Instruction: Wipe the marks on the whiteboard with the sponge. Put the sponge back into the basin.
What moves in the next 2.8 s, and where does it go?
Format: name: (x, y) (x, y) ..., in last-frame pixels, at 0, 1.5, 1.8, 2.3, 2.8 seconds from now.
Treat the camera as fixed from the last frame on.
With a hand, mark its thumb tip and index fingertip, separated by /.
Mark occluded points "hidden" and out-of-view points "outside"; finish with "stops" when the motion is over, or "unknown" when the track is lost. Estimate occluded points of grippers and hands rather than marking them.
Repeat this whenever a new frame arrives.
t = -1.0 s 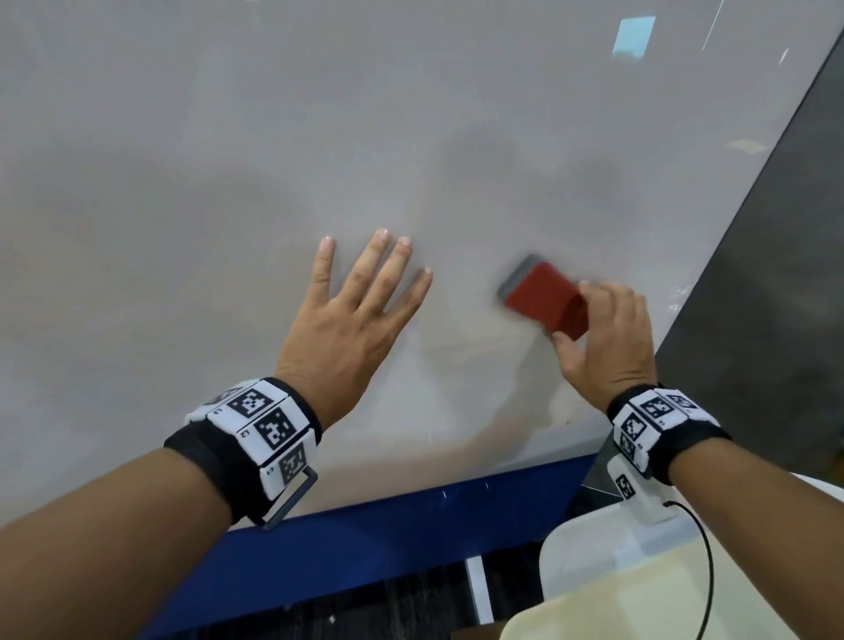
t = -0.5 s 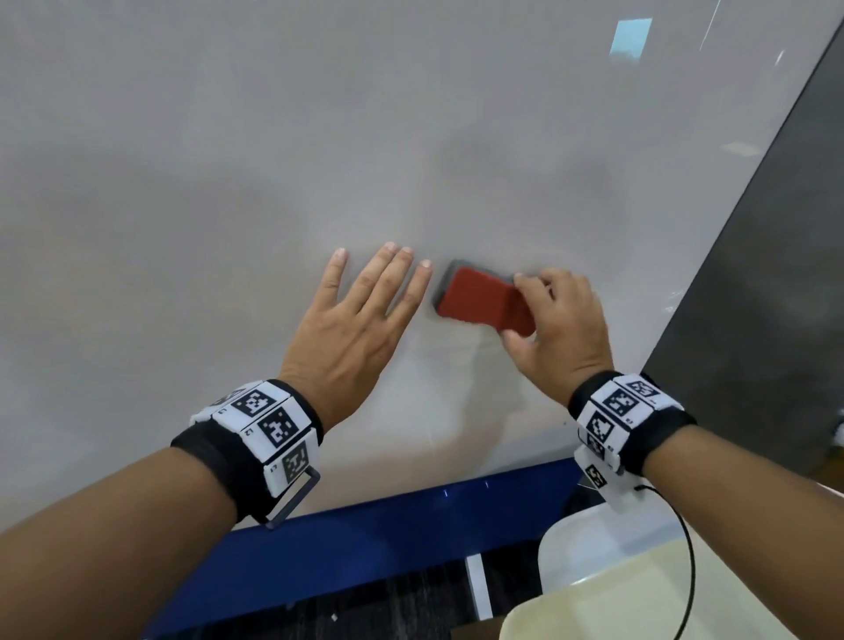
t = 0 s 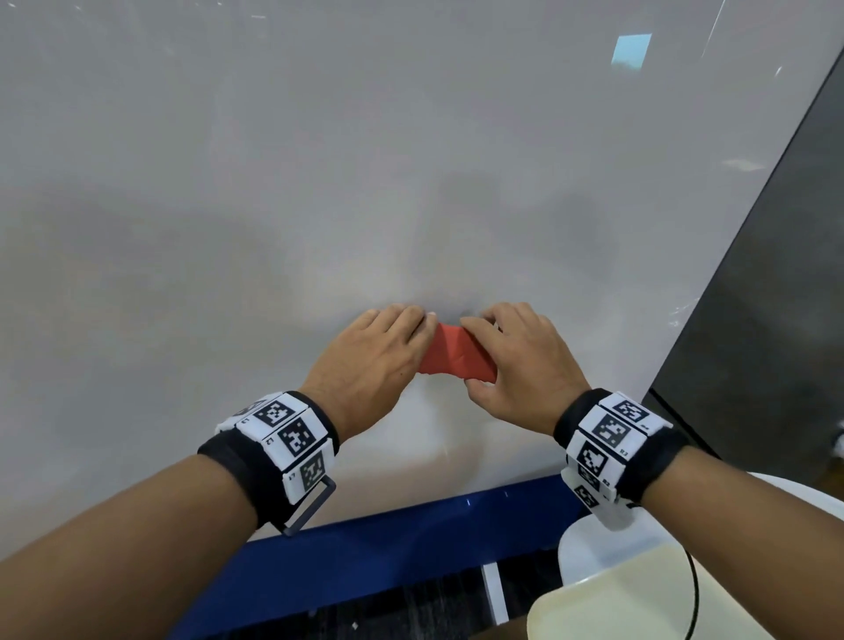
red sponge eraser: (454, 352) (650, 433) (648, 513) outside outside
left hand: (397, 374)/(418, 319) (553, 400)/(621, 366) (571, 479)/(619, 454) (646, 621)/(702, 619) outside
right hand: (472, 381)/(467, 329) (637, 490)/(685, 401) (636, 564)/(668, 488) outside outside

